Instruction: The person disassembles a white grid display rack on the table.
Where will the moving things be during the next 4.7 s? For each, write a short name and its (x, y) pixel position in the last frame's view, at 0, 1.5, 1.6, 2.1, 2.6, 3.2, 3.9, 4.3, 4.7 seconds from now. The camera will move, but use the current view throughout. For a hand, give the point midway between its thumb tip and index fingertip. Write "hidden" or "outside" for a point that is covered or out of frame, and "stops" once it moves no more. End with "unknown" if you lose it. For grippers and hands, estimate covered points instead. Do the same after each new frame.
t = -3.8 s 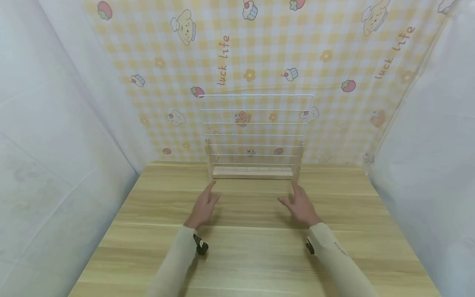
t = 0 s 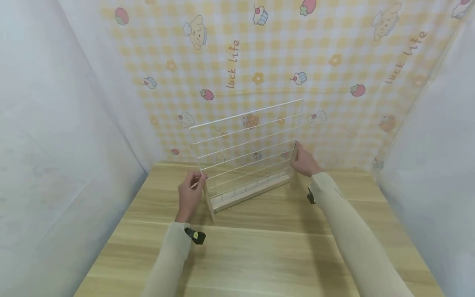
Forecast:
white wire grid panel: (249, 154) (244, 161) (244, 161) (244, 161) (243, 157) (244, 148) (243, 138) (245, 133) (245, 131)
left hand: (201, 176) (200, 192) stops
right hand: (294, 150) (260, 154) (260, 154) (262, 151) (262, 147) (263, 138) (263, 126) (266, 122) (266, 119)

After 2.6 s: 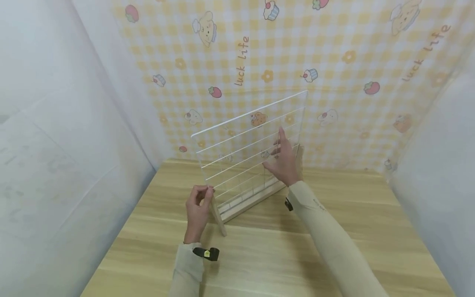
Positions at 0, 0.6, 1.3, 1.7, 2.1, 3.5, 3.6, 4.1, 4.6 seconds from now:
white wire grid panel: (251, 156) (252, 147) (252, 137) (253, 132) (254, 130) (256, 115) (258, 113) (267, 109) (278, 111)
right hand: (270, 146) (271, 137) (272, 125) (275, 121) (276, 118) (281, 102) (282, 100) (293, 97) (302, 101)

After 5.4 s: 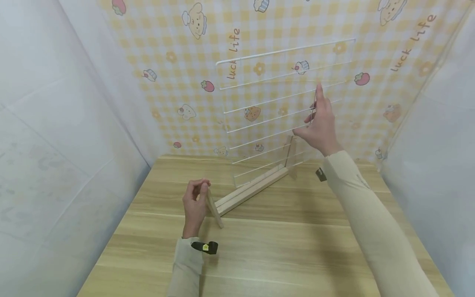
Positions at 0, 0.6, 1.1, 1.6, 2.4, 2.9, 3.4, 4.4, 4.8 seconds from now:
white wire grid panel: (284, 116) (298, 129) (307, 146) (312, 160) (320, 171) (323, 179) (326, 182) (321, 192) (319, 193)
left hand: (203, 184) (203, 184) (203, 184) (203, 184) (207, 186) (208, 192) (213, 201) (225, 213) (232, 215)
right hand: (306, 106) (316, 122) (324, 136) (329, 150) (335, 163) (338, 170) (340, 176) (333, 186) (331, 189)

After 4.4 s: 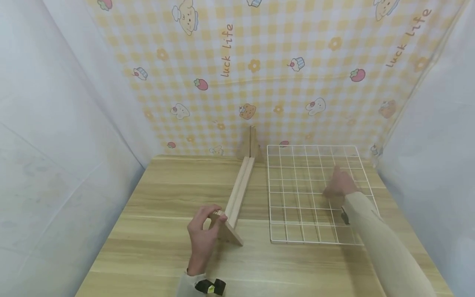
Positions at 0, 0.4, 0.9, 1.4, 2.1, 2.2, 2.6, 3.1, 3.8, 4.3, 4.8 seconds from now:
white wire grid panel: (318, 190) (316, 191) (313, 193) (312, 194) (311, 196) (311, 196) (309, 195) stops
left hand: (221, 215) (228, 217) (233, 218) (240, 220) (243, 221) (242, 221) (243, 220) (244, 220) (246, 213) stops
right hand: (330, 184) (328, 187) (326, 188) (324, 190) (319, 187) (319, 187) (317, 189) (317, 196) stops

